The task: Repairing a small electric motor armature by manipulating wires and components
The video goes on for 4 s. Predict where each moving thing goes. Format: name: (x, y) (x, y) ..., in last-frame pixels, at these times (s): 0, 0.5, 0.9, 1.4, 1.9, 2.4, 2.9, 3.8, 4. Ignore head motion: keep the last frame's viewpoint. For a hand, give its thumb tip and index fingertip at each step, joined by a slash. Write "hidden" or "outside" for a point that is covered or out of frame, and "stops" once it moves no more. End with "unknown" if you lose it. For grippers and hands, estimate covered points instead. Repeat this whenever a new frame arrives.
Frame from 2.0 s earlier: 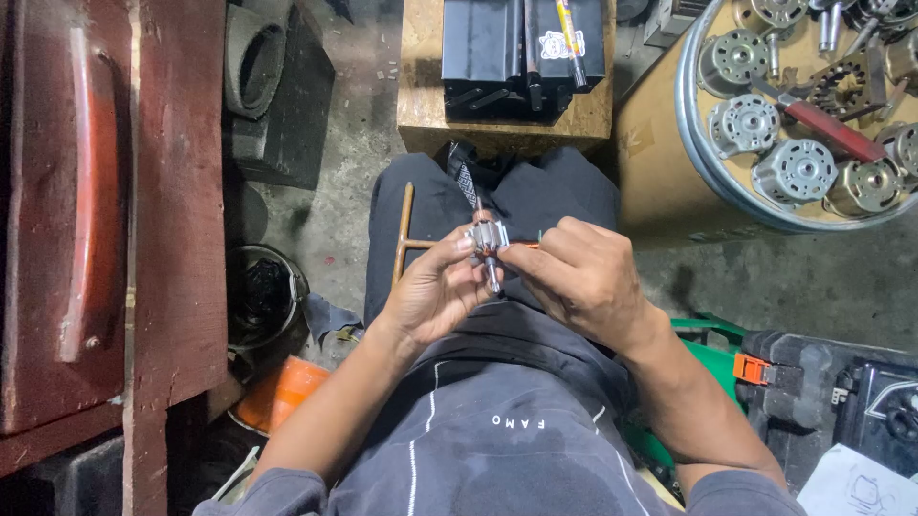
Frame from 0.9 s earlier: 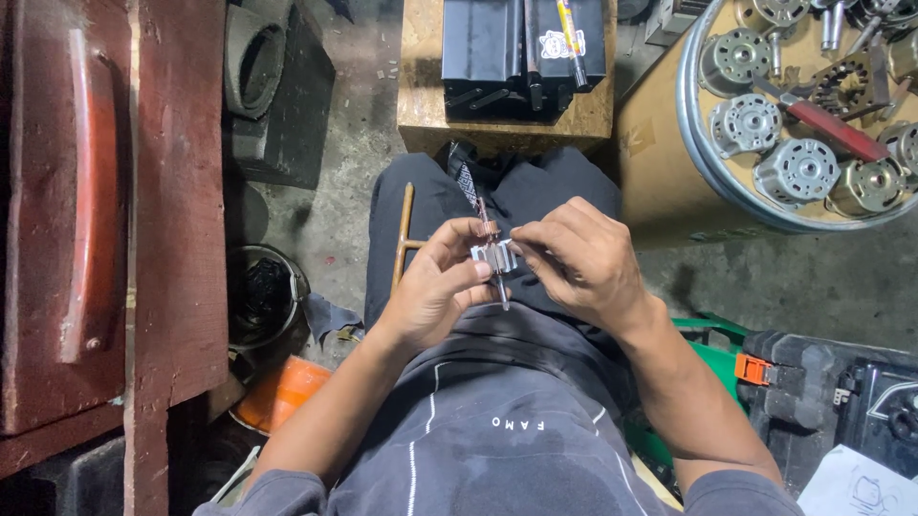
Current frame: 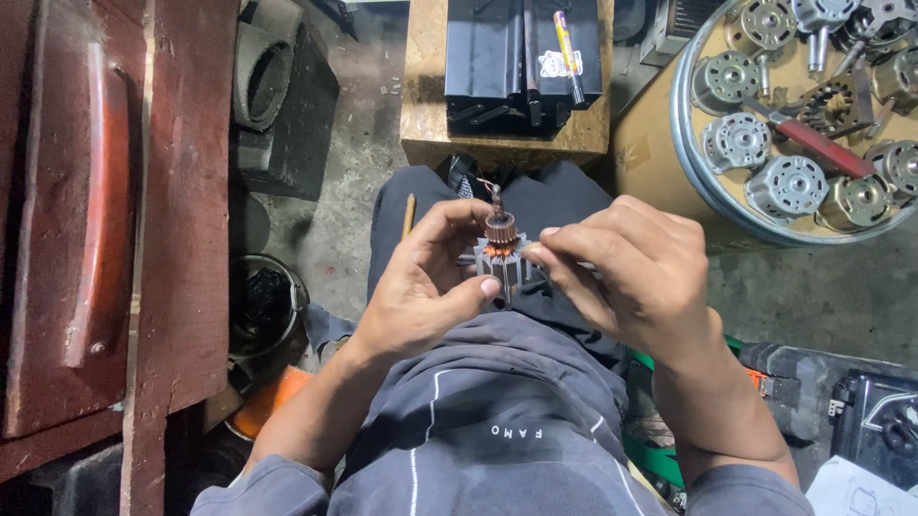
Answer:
small motor armature: (502, 264) (501, 272) (500, 273) (499, 277) (491, 281) (474, 259) (479, 242) (486, 245) (486, 250)
thin copper wire: (524, 248) (518, 254) (516, 255) (521, 258) (518, 263) (508, 268) (507, 265) (501, 256) (506, 247)
left hand: (493, 290)/(495, 213) (490, 292)/(496, 237) (494, 299)/(494, 237) (484, 298)/(493, 246) (473, 302)/(491, 255) (455, 273)/(479, 219) (460, 257)/(484, 205) (473, 242)/(480, 225) (484, 246)/(485, 232)
right hand: (535, 252)/(548, 239) (529, 250)/(536, 255) (524, 253)/(532, 258) (530, 262)/(541, 267) (526, 265)/(539, 272) (520, 274)/(514, 268) (522, 272)/(506, 267) (515, 256)/(506, 258) (519, 247)/(510, 249)

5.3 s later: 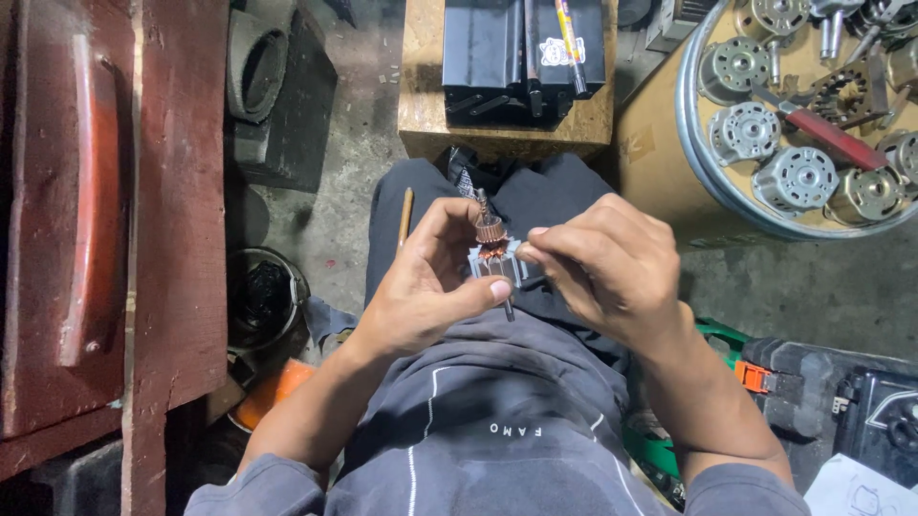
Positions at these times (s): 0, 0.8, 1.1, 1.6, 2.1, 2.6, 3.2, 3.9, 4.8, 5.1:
small motor armature: (495, 261) (500, 263) (503, 267) (496, 274) (490, 277) (484, 278) (485, 274) stops
thin copper wire: (521, 245) (519, 246) (522, 250) (519, 256) (517, 253) (518, 256) (525, 257) (526, 256) (530, 260) (537, 257)
left hand: (510, 291)/(489, 227) (504, 287)/(500, 227) (496, 290)/(500, 232) (484, 293)/(493, 244) (470, 290)/(488, 242) (467, 286)/(487, 240) (465, 280)/(489, 234) (464, 278)/(489, 235) (467, 278)/(488, 235) (473, 284)/(493, 243)
right hand: (534, 240)/(531, 238) (526, 242)/(534, 244) (532, 248)/(538, 250) (534, 252)/(540, 254) (528, 251)/(535, 256) (527, 257)/(533, 262) (535, 255)/(540, 261) (538, 254)/(543, 260) (542, 260)/(547, 265) (549, 257)/(555, 261)

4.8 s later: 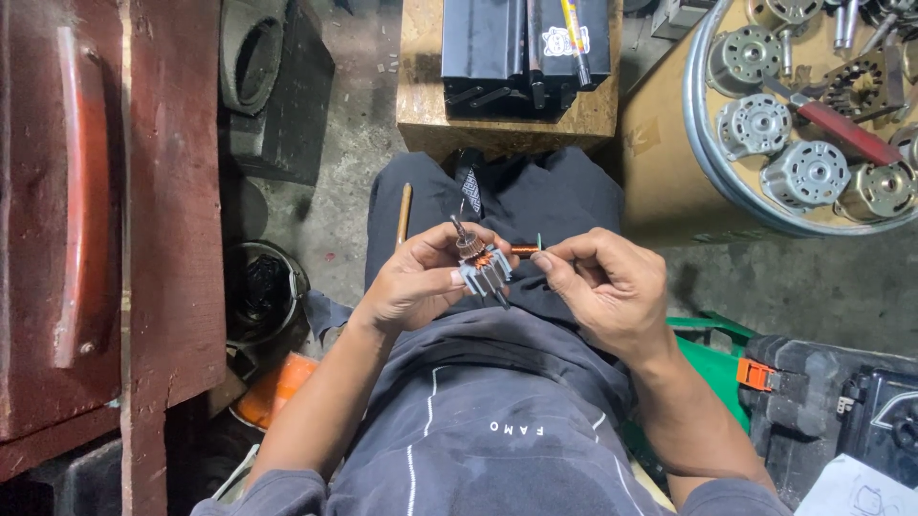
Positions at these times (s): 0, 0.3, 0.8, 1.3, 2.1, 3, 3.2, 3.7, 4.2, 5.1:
small motor armature: (483, 268) (488, 269) (487, 270) (484, 265) (484, 242) (487, 263) (490, 266) (492, 267) (490, 264) (497, 279)
thin copper wire: (529, 257) (537, 254) (536, 254) (531, 256) (509, 269) (501, 252) (502, 251) (496, 246) (502, 246) (519, 268)
left hand: (465, 275)/(486, 231) (471, 282)/(492, 240) (472, 284)/(493, 244) (465, 278)/(485, 229) (462, 250)/(481, 213) (482, 257)/(481, 247) (486, 261)/(484, 249) (500, 282)/(491, 243) (493, 283)/(489, 232) (486, 305)/(497, 252)
right hand: (542, 256)/(548, 262) (549, 254)/(555, 258) (551, 251)/(555, 256) (543, 256)/(546, 259) (522, 275)/(512, 272) (512, 247)/(510, 248) (513, 244)/(512, 244) (507, 240)/(510, 241) (511, 241)/(521, 241) (530, 261)/(555, 253)

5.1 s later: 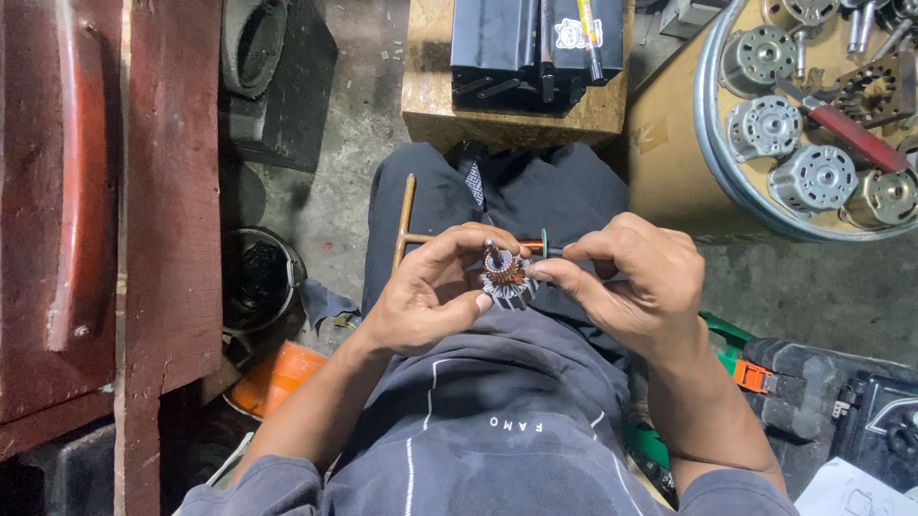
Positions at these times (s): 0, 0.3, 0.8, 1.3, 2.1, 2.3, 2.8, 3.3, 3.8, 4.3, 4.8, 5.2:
small motor armature: (505, 275) (502, 274) (498, 277) (490, 271) (489, 271) (488, 272) (483, 261) (480, 257) (479, 258) (477, 242) (477, 232) (446, 204)
thin copper wire: (528, 265) (532, 256) (531, 253) (529, 255) (528, 256) (526, 257) (528, 253) (525, 255) (527, 254) (513, 276) (504, 285) (516, 298)
left hand: (493, 301)/(506, 248) (484, 296)/(499, 248) (482, 295)/(498, 251) (471, 288)/(486, 237) (468, 283)/(486, 236) (466, 282)/(486, 235) (460, 266)/(499, 222) (457, 261)/(498, 217) (455, 263)/(496, 219) (454, 251)/(489, 204) (455, 245)/(487, 200) (424, 222)/(453, 177)
right hand: (540, 259)/(566, 251) (544, 248)/(570, 252) (544, 246)/(567, 258) (541, 253)/(563, 265) (542, 252)/(564, 267) (540, 257)/(560, 269) (540, 252)/(560, 265) (539, 253)/(557, 269) (542, 252)/(562, 268) (524, 272)/(533, 276) (515, 285)/(509, 283) (526, 303)/(515, 244)

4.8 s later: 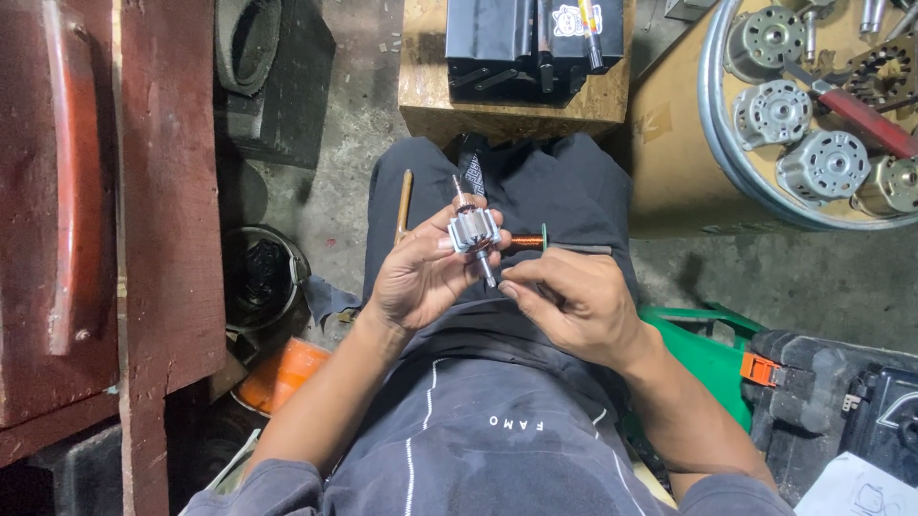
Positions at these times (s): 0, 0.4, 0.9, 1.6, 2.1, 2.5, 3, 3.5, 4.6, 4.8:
small motor armature: (472, 229) (440, 201) (424, 194) (408, 200) (420, 230) (444, 278) (471, 282) (470, 244) (472, 232) (474, 232)
thin copper wire: (499, 282) (513, 295) (512, 290) (495, 282) (505, 267) (496, 283) (500, 266) (506, 243) stops
left hand: (450, 243)/(481, 196) (417, 220)/(446, 173) (404, 217)/(427, 170) (393, 217)/(396, 188) (415, 244)/(403, 220) (446, 287)/(432, 252) (457, 281)/(464, 245) (491, 248)/(492, 237) (500, 245)/(505, 235) (501, 248)/(508, 237)
right hand: (510, 283)/(504, 281) (523, 300)/(511, 241) (520, 291)/(505, 236) (507, 286)/(498, 269) (514, 269)/(511, 262) (509, 287)/(505, 285) (510, 272)/(507, 267) (525, 243)/(522, 241) (516, 243)/(518, 242) (516, 243)/(518, 242)

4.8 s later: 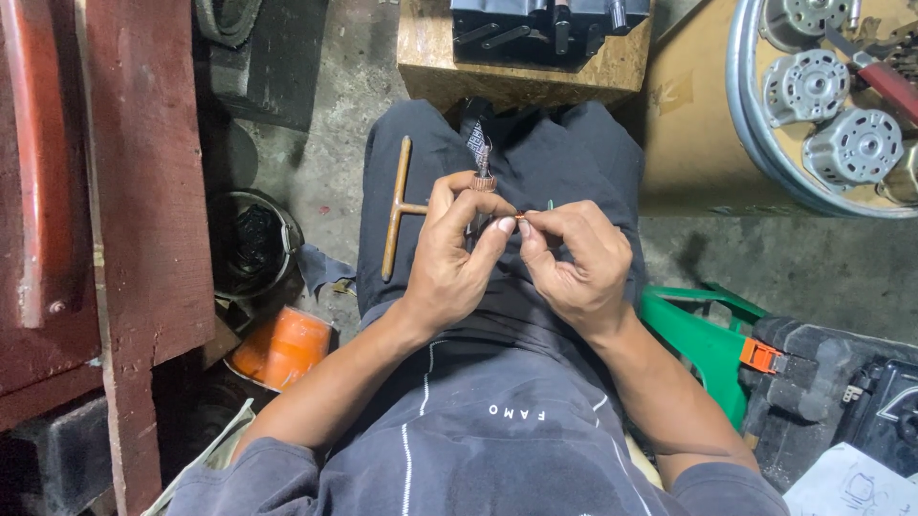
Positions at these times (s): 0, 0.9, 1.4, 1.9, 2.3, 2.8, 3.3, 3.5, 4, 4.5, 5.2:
small motor armature: (479, 205) (480, 207) (482, 209) (486, 215) (487, 217) (492, 224) (499, 230) (500, 232) (498, 238) (492, 234) (501, 246)
left hand: (508, 223)/(515, 212) (504, 216)/(508, 206) (509, 220)/(513, 208) (511, 226)/(517, 218) (516, 229)/(519, 222) (521, 233)/(522, 222) (510, 219)/(514, 216) (510, 221)/(515, 221) (517, 233)/(516, 231) (512, 240)/(515, 239) (509, 227)/(509, 226)
right hand: (524, 218)/(526, 217) (533, 221)/(526, 217) (521, 228)/(525, 219) (536, 215)/(534, 208) (532, 223)/(531, 223) (534, 222)/(537, 230) (527, 231)/(522, 221) (522, 235)/(524, 215) (527, 229)/(529, 234) (528, 228)/(541, 228) (528, 240)/(526, 239)

